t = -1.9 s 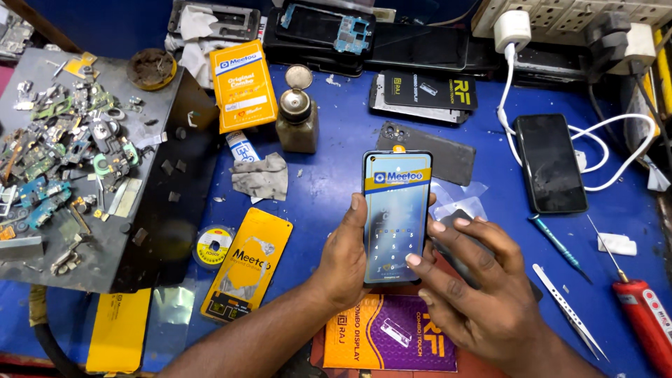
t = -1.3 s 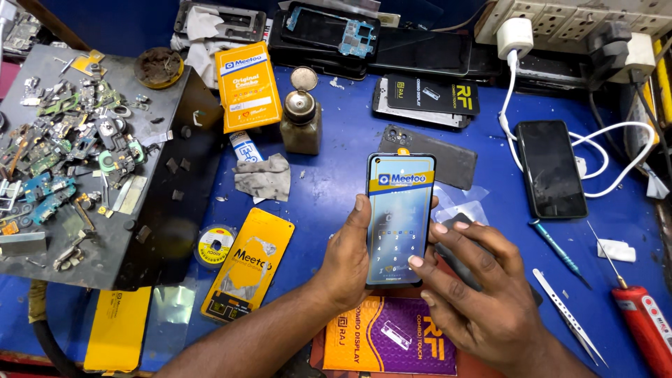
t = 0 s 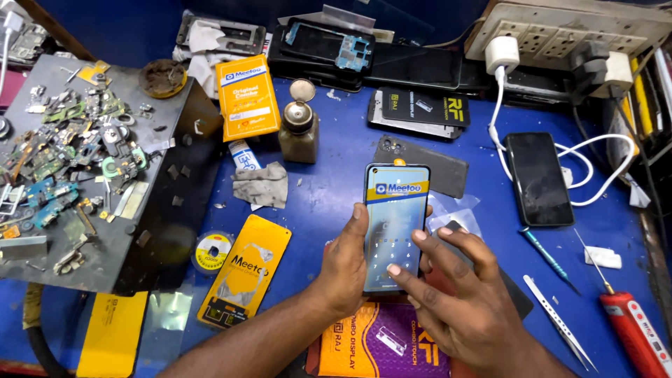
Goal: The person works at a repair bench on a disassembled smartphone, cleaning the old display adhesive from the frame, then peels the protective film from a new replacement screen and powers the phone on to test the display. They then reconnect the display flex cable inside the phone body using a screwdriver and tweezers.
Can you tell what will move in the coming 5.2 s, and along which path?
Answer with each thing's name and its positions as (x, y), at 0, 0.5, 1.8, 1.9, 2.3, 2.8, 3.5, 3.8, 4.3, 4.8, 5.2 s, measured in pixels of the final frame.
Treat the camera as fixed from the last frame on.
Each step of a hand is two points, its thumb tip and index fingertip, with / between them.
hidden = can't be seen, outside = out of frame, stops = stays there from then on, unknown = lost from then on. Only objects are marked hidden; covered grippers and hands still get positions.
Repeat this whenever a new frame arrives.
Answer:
smartphone with Meetoo film on its screen: (395, 229) (402, 233) (392, 231) (386, 227) (355, 209) (362, 213) (381, 218) (386, 221) (380, 219) (378, 216) (370, 205)
left hand: (352, 202)/(418, 208) (359, 209)/(422, 218) (359, 200)/(423, 217) (352, 196)/(414, 207) (322, 190)/(370, 186) (328, 191)/(377, 190) (339, 191)/(411, 197) (343, 194)/(416, 201) (347, 192)/(406, 199) (345, 190)/(402, 196) (331, 183)/(396, 184)
right hand: (413, 300)/(394, 275) (404, 306)/(393, 274) (597, 218)/(490, 185) (574, 215)/(470, 193) (502, 250)/(402, 245) (425, 340)/(451, 329) (406, 336)/(408, 320) (408, 333)/(409, 318) (414, 325)/(406, 306) (412, 338)/(395, 319) (404, 356)/(375, 322)

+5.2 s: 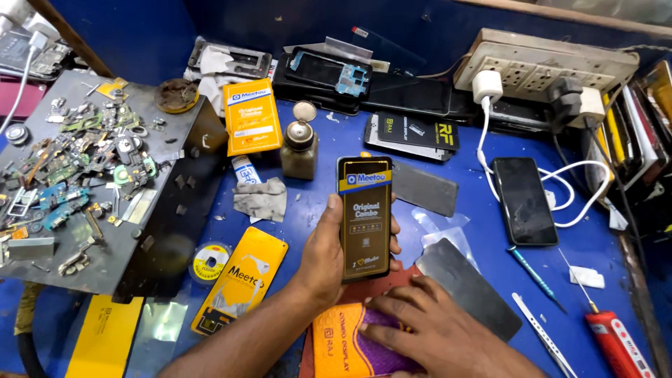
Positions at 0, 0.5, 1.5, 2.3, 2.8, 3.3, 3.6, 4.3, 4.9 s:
smartphone with Meetoo film on its screen: (365, 217) (378, 229) (381, 231) (381, 232) (384, 234) (385, 234) (386, 235) (387, 238) (409, 270)
left hand: (329, 195)/(390, 199) (339, 200)/(405, 211) (343, 205)/(406, 215) (343, 206)/(404, 218) (346, 208)/(408, 221) (345, 207)/(409, 220) (348, 208)/(408, 222) (350, 210)/(414, 223) (380, 245)/(421, 284)
right hand: (396, 371)/(368, 336) (399, 339)/(381, 296) (399, 339)/(373, 303) (404, 337)/(379, 299) (402, 325)/(388, 286) (409, 325)/(395, 289) (412, 318)/(403, 286) (409, 317)/(406, 279) (417, 302)/(447, 237)

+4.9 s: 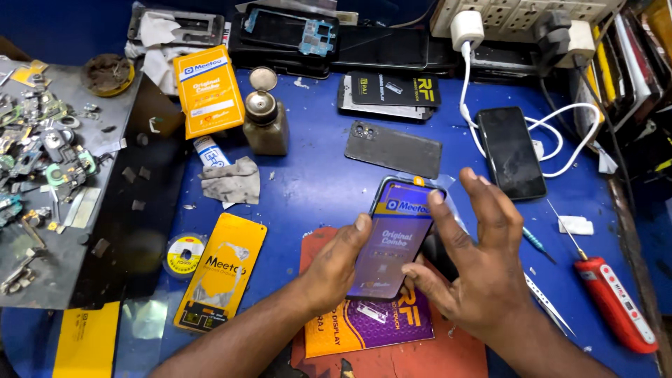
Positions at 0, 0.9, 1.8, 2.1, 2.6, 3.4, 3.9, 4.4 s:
smartphone with Meetoo film on its screen: (395, 238) (379, 221) (380, 219) (382, 220) (381, 219) (373, 211) stops
left hand: (361, 216)/(408, 250) (336, 196)/(406, 210) (337, 194)/(401, 206) (340, 193)/(403, 212) (337, 194)/(404, 208) (328, 186)/(391, 183) (329, 185)/(396, 189) (329, 186)/(396, 189)
right hand: (404, 270)/(430, 201) (401, 283)/(409, 227) (395, 311)/(380, 273) (400, 289)/(396, 239) (394, 313)/(381, 275) (393, 314)/(368, 287) (396, 298)/(380, 276) (408, 282)/(391, 262)

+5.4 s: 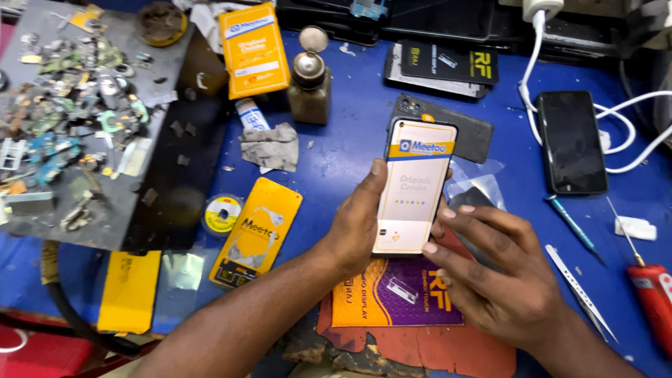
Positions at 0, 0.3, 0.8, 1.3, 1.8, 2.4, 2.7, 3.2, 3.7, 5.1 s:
smartphone with Meetoo film on its screen: (414, 187) (410, 186) (448, 206) (414, 196) (388, 185) (385, 184) (385, 183) (413, 207) (425, 188) (437, 197)
left hand: (373, 159)/(441, 174) (380, 158)/(431, 173) (420, 180)/(464, 197) (379, 166)/(439, 178) (350, 156)/(406, 160) (352, 154)/(408, 160) (350, 155)/(409, 159) (406, 191)/(441, 187) (442, 225)/(413, 152) (412, 180)/(441, 173)
right hand: (445, 272)/(431, 247) (465, 316)/(418, 250) unknown

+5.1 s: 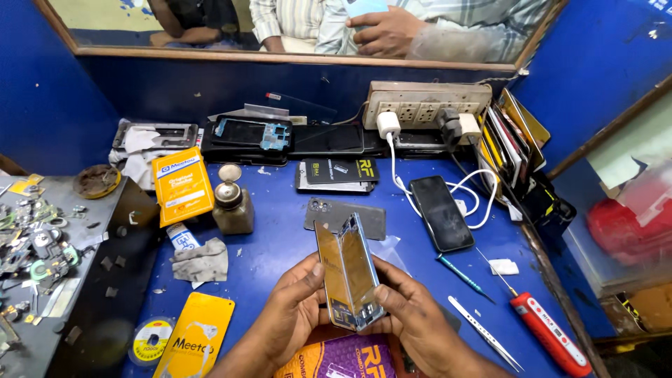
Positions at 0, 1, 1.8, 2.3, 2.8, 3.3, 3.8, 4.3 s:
smartphone with Meetoo film on its screen: (349, 273) (342, 286) (347, 288) (347, 289) (341, 292) (339, 292) (334, 296) (320, 292)
left hand: (321, 263)/(348, 253) (319, 267)/(317, 235) (320, 274)/(319, 246) (319, 277)/(320, 250) (314, 273)/(314, 249) (313, 273)/(313, 246) (288, 276)/(362, 273) (270, 270)/(350, 262)
right hand: (378, 287)/(363, 261) (365, 316)/(354, 273) (371, 319)/(361, 279) (370, 322)/(361, 277) (367, 324)/(357, 279) (364, 324)/(360, 265) (357, 334)/(363, 257) (377, 317)/(365, 281)

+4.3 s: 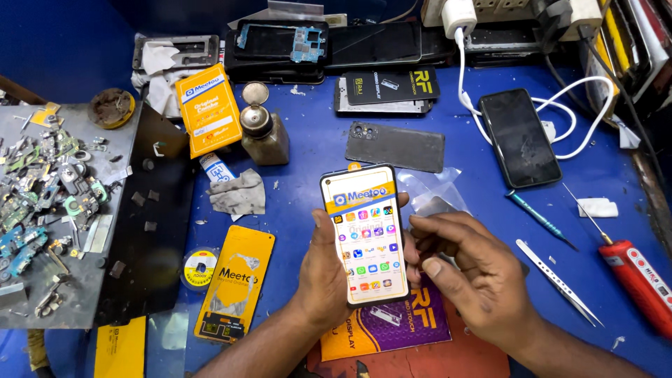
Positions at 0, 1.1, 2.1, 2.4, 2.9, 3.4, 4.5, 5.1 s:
smartphone with Meetoo film on its screen: (365, 235) (372, 234) (375, 229) (389, 241) (366, 221) (366, 221) (376, 226) (368, 226)
left hand: (307, 212)/(401, 201) (322, 207)/(402, 222) (334, 206)/(387, 216) (344, 212)/(412, 226) (319, 200)/(390, 210) (318, 202)/(387, 209) (328, 208)/(379, 209) (321, 204)/(392, 213)
right hand: (432, 265)/(420, 224) (426, 267)/(411, 223) (391, 324)/(370, 297) (420, 267)/(422, 214) (414, 275)/(396, 253) (410, 283)/(386, 267) (393, 304)/(363, 283) (425, 265)/(416, 247)

